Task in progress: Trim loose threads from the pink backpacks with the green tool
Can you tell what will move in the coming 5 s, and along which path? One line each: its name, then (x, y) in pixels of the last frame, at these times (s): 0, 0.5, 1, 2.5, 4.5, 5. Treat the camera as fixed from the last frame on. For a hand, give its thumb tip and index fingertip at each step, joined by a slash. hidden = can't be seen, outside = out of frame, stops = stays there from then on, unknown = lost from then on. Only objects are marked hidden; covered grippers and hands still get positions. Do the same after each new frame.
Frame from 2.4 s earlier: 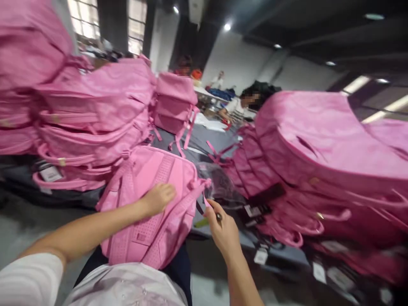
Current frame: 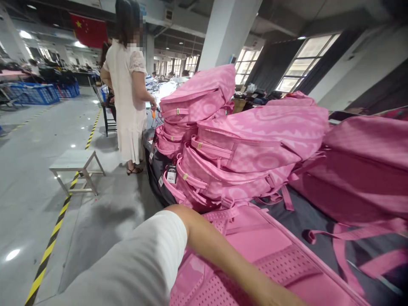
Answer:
pink backpack: hidden (248, 264) (237, 301) (252, 273) hidden (290, 301)

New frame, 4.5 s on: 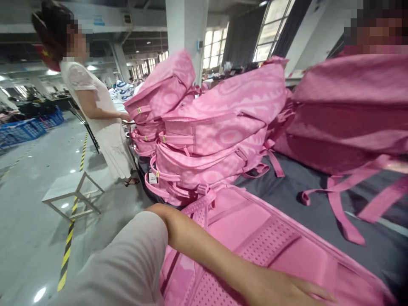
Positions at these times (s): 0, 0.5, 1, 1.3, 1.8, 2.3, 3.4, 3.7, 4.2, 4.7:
pink backpack: hidden (271, 284) outside outside outside outside outside outside outside outside

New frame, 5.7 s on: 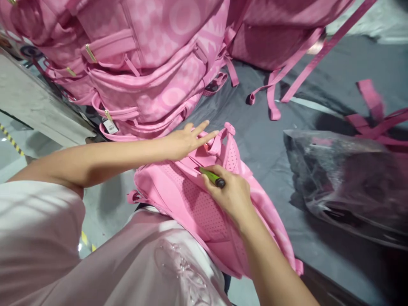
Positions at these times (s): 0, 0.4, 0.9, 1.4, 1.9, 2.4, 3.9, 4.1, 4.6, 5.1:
green thread-trimming tool: (212, 177) (200, 171) (194, 166) (194, 165) (195, 167) (196, 164) (330, 208) (371, 230) (380, 230) (218, 158)
pink backpack: (210, 204) (196, 192) (194, 184) (195, 182) (196, 181) (201, 172) (270, 203) (255, 201) (228, 199) (185, 185)
small black card: hidden hidden hidden hidden hidden hidden hidden hidden (298, 186) (198, 154)
left hand: (186, 149)/(216, 132) (178, 145)/(212, 129) (179, 143)/(213, 129) (180, 142)/(212, 130) (182, 143)/(212, 130) (184, 144)/(213, 129) (189, 142)/(207, 128) (188, 143)/(208, 128) (185, 147)/(211, 129) (184, 143)/(187, 125)
right hand: (204, 177)/(202, 171) (190, 169)/(190, 161) (187, 163)/(187, 159) (188, 163)/(188, 160) (188, 163)/(188, 159) (188, 162)/(186, 158) (334, 217)/(326, 213) (361, 221)/(356, 218) (321, 200)/(326, 203) (215, 161)/(207, 154)

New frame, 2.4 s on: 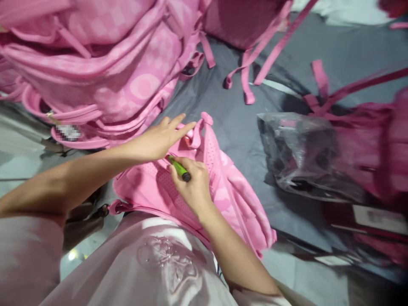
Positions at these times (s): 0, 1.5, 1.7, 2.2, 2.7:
green thread-trimming tool: (179, 167) (290, 179) (317, 193) (346, 215) (201, 156)
pink backpack: (188, 187) (266, 220) (251, 220) (223, 221) (173, 217)
small black card: hidden hidden hidden (279, 181) (179, 154)
left hand: (163, 145)/(191, 124) (168, 141)/(185, 123) (167, 142)/(186, 122) (164, 147)/(190, 124) (162, 146)/(162, 122)
right hand: (170, 167)/(168, 162) (292, 186)/(287, 183) (311, 187)/(308, 185) (301, 195)/(302, 193) (198, 160)/(189, 153)

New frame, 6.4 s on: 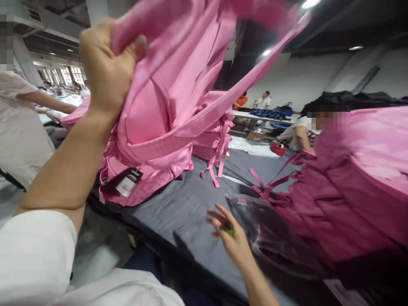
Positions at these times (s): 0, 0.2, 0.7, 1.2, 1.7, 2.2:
green thread-trimming tool: (229, 229) (246, 227) (226, 288) (204, 244) (211, 258) (218, 257)
pink backpack: (175, 85) (203, 130) (184, 239) (179, 234) (182, 228) (187, 224)
left hand: (148, 32)/(134, 51) (134, 134)/(134, 140) (168, 244)/(176, 233) (190, 257)/(197, 248) (221, 238)/(215, 232) (213, 209)/(210, 199)
right hand: (213, 217)/(214, 204) (232, 214)/(224, 200) (213, 280)/(217, 260) (203, 240)/(207, 225) (211, 260)/(212, 242) (214, 253)/(218, 241)

